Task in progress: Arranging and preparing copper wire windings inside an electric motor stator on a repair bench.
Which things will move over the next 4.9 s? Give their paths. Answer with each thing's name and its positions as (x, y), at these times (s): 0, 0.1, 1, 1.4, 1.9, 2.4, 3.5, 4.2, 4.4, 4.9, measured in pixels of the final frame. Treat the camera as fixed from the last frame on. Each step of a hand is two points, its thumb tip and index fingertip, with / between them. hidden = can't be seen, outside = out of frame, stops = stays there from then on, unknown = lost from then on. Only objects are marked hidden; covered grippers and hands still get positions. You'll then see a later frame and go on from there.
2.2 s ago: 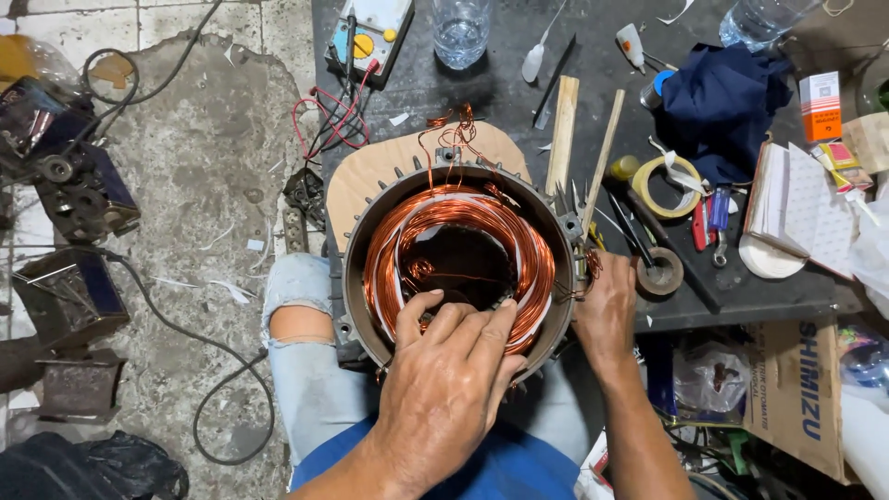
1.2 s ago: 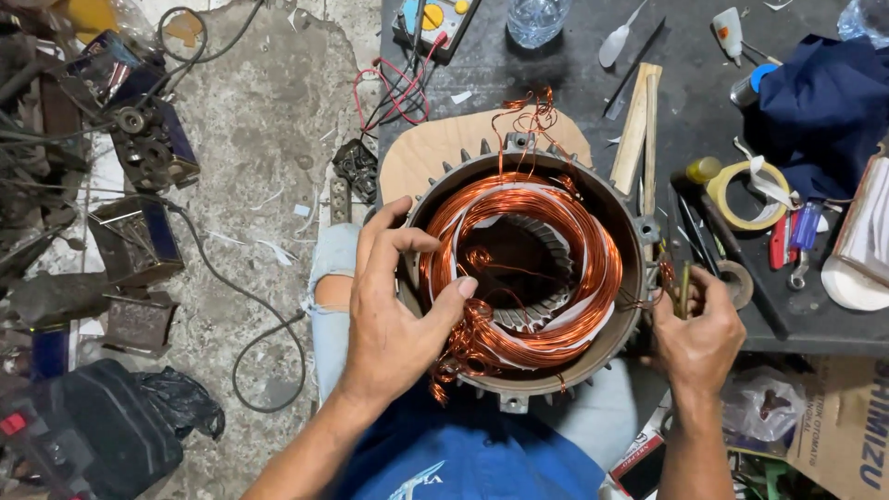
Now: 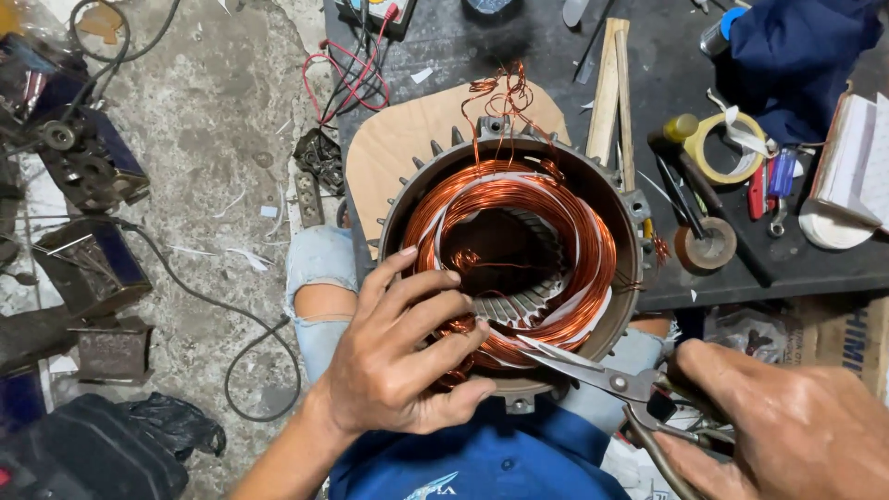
large metal scissors: (628, 386) (625, 384) (600, 391) (586, 392) (584, 399) (576, 391) (712, 359) (679, 337) (670, 335) (689, 336)
left hand: (492, 387)/(478, 334) (487, 392)/(473, 338) (477, 379)/(472, 336) (474, 381)/(477, 339) (474, 369)/(478, 344) (473, 369)/(474, 353) (467, 376)/(474, 344) (398, 342)/(413, 317) (403, 345)/(413, 317) (406, 367)/(409, 332)
right hand: (653, 433)/(692, 389) (650, 432)/(683, 388) (618, 436)/(658, 387) (599, 448)/(626, 377) (597, 458)/(650, 401) (581, 441)/(613, 389) (701, 448)/(752, 404) (657, 374)/(693, 343) (639, 363)/(670, 351) (647, 357)/(691, 339)

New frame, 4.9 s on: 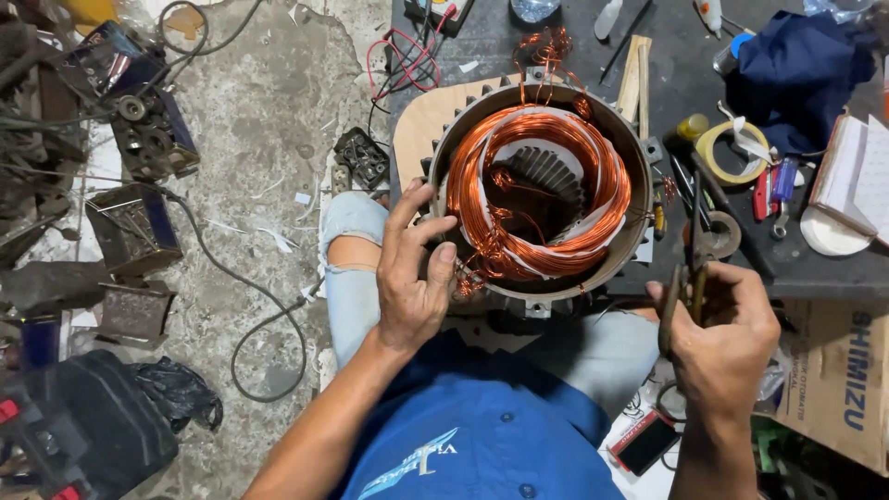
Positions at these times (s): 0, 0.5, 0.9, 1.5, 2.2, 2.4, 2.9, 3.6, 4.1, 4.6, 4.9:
motor stator with copper windings: (539, 192) (521, 190) (500, 184) (485, 172) (535, 187) (539, 187) (542, 187) (551, 174) (555, 186) (555, 187) (555, 193)
large metal scissors: (689, 267) (686, 256) (686, 215) (709, 191) (699, 105) (704, 108) (709, 235) (674, 328) (622, 313) (610, 316) (601, 331)
left hand: (447, 246)/(451, 222) (438, 246)/(447, 220) (450, 203)/(440, 189) (437, 197)/(421, 167) (429, 199)/(416, 156) (430, 199)/(422, 158) (454, 103)/(484, 83) (525, 261)/(512, 228) (542, 298)/(522, 229) (532, 307)/(511, 236) (528, 306)/(502, 244)
right hand: (651, 286)/(691, 271) (655, 273)/(691, 262) (649, 234)/(685, 217) (678, 208)/(700, 193) (666, 127)/(667, 126) (672, 131)/(674, 130) (672, 259)/(679, 245) (655, 371)/(695, 336) (642, 357)/(662, 307) (634, 351)/(663, 316) (627, 362)/(657, 328)

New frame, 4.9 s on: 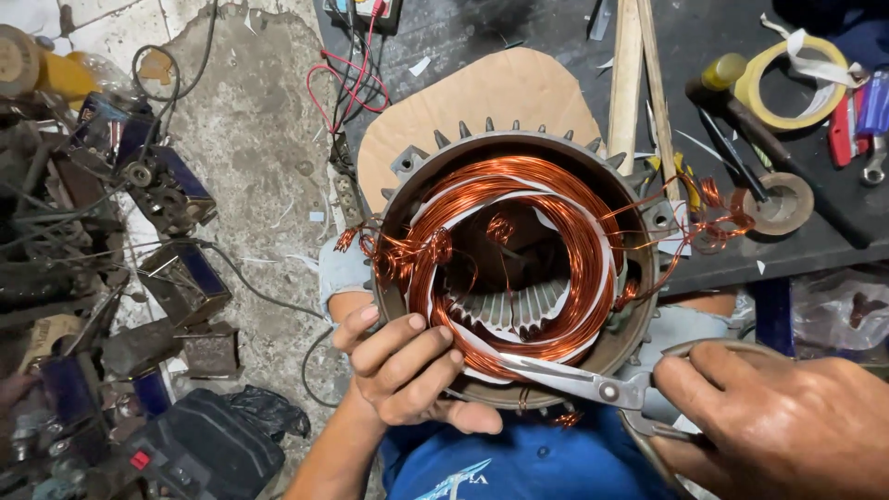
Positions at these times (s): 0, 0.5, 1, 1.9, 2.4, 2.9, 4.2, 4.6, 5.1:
motor stator with copper windings: (514, 269) (520, 267) (519, 267) (519, 265) (515, 265) (514, 263) (493, 272) (488, 259) (482, 252)
large metal scissors: (615, 393) (597, 394) (590, 388) (556, 374) (540, 365) (535, 364) (708, 282) (703, 287) (733, 298)
left hand: (498, 434)/(457, 356) (498, 432)/(455, 355) (500, 430)/(461, 359) (497, 427)/(463, 354) (495, 427)/(460, 352) (494, 426)/(460, 353) (538, 377)/(509, 335) (525, 369)/(505, 330) (503, 366)/(487, 354)
right hand: (651, 433)/(685, 387) (609, 429)/(670, 398) (609, 452)/(662, 404) (554, 428)/(619, 385) (540, 413)/(590, 370) (511, 403)/(592, 416) (750, 293)/(749, 236) (740, 270)/(755, 227) (775, 283)/(753, 237)

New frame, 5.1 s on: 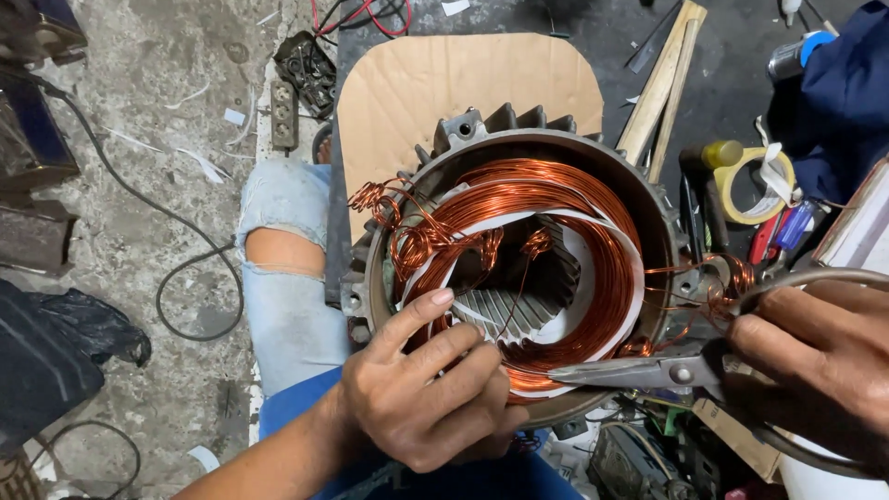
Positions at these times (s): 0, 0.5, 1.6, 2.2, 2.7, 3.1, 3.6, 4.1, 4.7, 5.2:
motor stator with copper windings: (521, 278) (514, 273) (505, 272) (498, 274) (499, 298) (521, 311) (524, 328) (541, 333) (548, 335) (558, 359)
large metal scissors: (686, 372) (679, 373) (656, 388) (640, 381) (802, 356) (684, 388) (665, 391) (693, 297) (648, 265) (673, 319)
left hand: (523, 418)/(492, 390) (506, 408)/(487, 383) (510, 413)/(487, 383) (493, 416)/(485, 382) (508, 431)/(516, 386) (558, 465)/(554, 368) (568, 472)/(574, 391) (575, 469)/(584, 397) (582, 471)/(589, 394) (531, 478)/(551, 448)
right hand: (724, 371)/(724, 327) (712, 369)/(725, 337) (684, 409)/(721, 378) (667, 404)/(685, 359) (727, 417)/(837, 440) (626, 402)/(690, 432) (610, 411)/(666, 427) (665, 314)/(686, 329) (631, 286)/(663, 276) (606, 473)/(614, 417)

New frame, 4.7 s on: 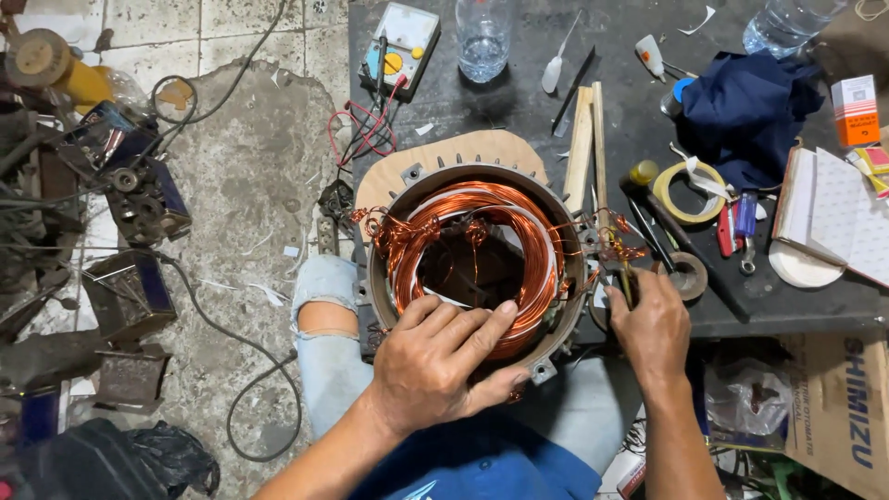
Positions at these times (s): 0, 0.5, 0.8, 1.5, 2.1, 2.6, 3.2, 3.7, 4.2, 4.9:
motor stator with copper windings: (475, 271) (472, 271) (463, 274) (456, 279) (451, 278) (452, 278) (448, 279) (440, 280) (467, 272) (474, 269)
left hand: (529, 371)/(512, 304) (479, 363)/(480, 329) (410, 249)/(402, 199) (425, 245)/(423, 237) (401, 213)/(409, 197) (408, 220)/(414, 205) (405, 232)/(422, 223) (333, 280)/(348, 263) (370, 259)/(400, 220) (402, 278)/(432, 237)
right hand: (610, 291)/(635, 277) (535, 357)/(536, 320) (474, 316)/(479, 301) (501, 258)/(465, 229) (451, 257)/(456, 241) (432, 259)/(446, 264) (435, 224)/(421, 188) (445, 221)/(425, 195) (381, 288)/(365, 270) (439, 356)/(442, 332)

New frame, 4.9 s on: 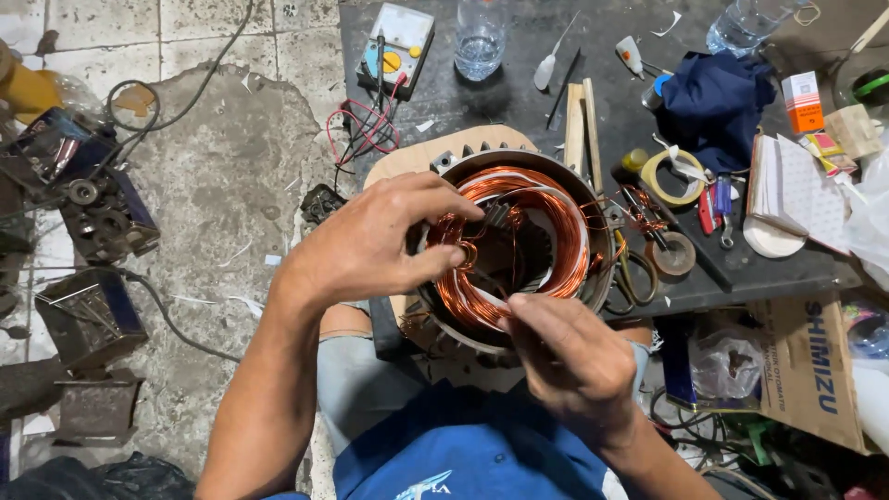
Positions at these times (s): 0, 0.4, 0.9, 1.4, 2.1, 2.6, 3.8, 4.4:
left hand: (462, 256)/(484, 217) (472, 207)/(474, 199) (418, 220)/(408, 186) (408, 291)/(393, 249) (483, 319)/(460, 263) (488, 318)/(462, 260) (482, 317)/(460, 266) (475, 315)/(458, 269)
right hand: (504, 328)/(510, 303) (474, 357)/(476, 348) (659, 339)/(668, 321) (673, 273)/(672, 255) (685, 278)/(690, 275) (643, 274)/(651, 249) (631, 273)/(638, 264) (658, 271)/(660, 269)

